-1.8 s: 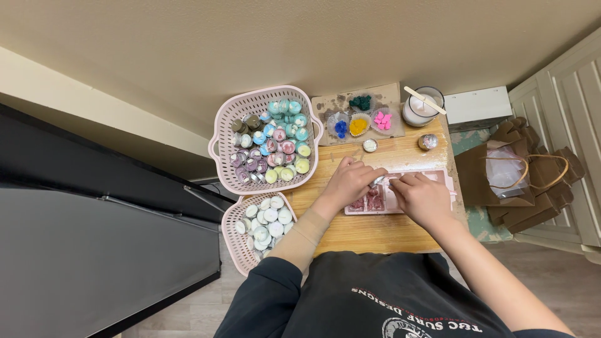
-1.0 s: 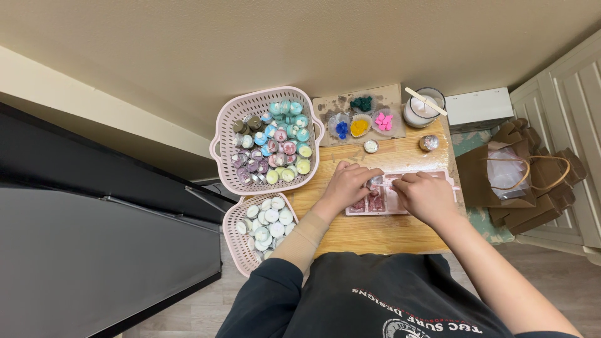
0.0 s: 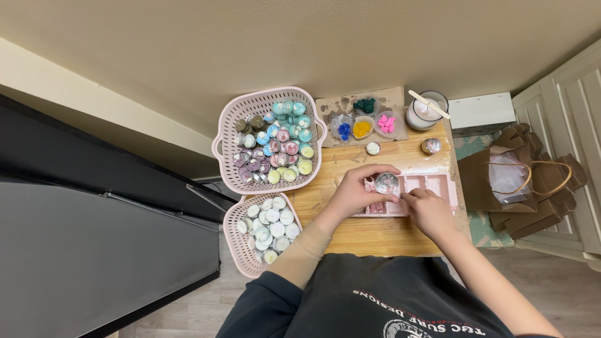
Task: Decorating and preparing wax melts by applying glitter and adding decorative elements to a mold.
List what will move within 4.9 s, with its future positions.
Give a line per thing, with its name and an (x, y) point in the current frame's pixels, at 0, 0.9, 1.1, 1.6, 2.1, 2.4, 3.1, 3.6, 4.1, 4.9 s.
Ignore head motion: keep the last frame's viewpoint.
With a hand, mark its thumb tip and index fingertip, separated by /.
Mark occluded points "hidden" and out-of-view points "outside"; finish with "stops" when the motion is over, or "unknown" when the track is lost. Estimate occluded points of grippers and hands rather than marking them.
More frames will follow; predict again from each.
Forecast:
blue-handled craft tool: hidden hidden hidden (400, 196) (438, 196) (439, 195) (425, 188) (409, 188) (413, 193) (443, 144)
small silver tealight tin: (386, 184) (384, 186) (380, 189) (379, 188) (382, 191) (383, 191) (377, 190) (378, 194) (378, 194) (354, 199)
left hand: (396, 201)/(396, 174) (392, 204)/(393, 175) (388, 207)/(391, 178) (383, 199)/(389, 178) (382, 203)/(392, 180) (383, 204)/(394, 182) (376, 193)/(388, 181) (381, 200)/(389, 186) (379, 194)/(388, 185) (360, 204)/(361, 190)
right hand: (407, 205)/(403, 197) (405, 211)/(402, 207) (405, 213)/(402, 207) (411, 198)/(411, 193) (407, 198)/(410, 194) (405, 199)/(411, 196) (408, 188)/(411, 183) (389, 193)/(389, 190) (395, 193)/(396, 192) (427, 152)/(442, 136)

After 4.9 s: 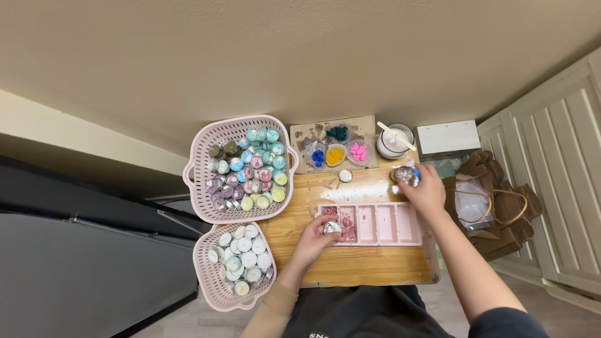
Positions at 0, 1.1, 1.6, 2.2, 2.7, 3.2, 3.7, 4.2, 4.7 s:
blue-handled craft tool: (416, 174) (410, 180) (446, 191) (566, 262) (447, 236) (357, 227) (349, 229) stops
small silver tealight tin: (332, 228) (355, 219) (348, 216) (353, 219) (339, 243) (344, 247) stops
small silver tealight tin: (403, 175) (405, 176) (429, 183) (508, 256) (406, 250) (348, 244) (336, 242) hidden hidden
left hand: (337, 234)/(338, 219) (361, 222)/(358, 209) (354, 218)/(350, 204) (366, 230)/(356, 202) (354, 240)/(352, 230) (344, 254)/(343, 235) (342, 253)/(342, 231) (338, 247)/(339, 227) (345, 250)/(341, 233)
right hand: (401, 181)/(414, 165) (396, 189)/(406, 173) (420, 194)/(426, 172) (476, 250)/(509, 214) (409, 244)/(406, 214) (359, 239)/(347, 223) (352, 240)/(340, 225) stops

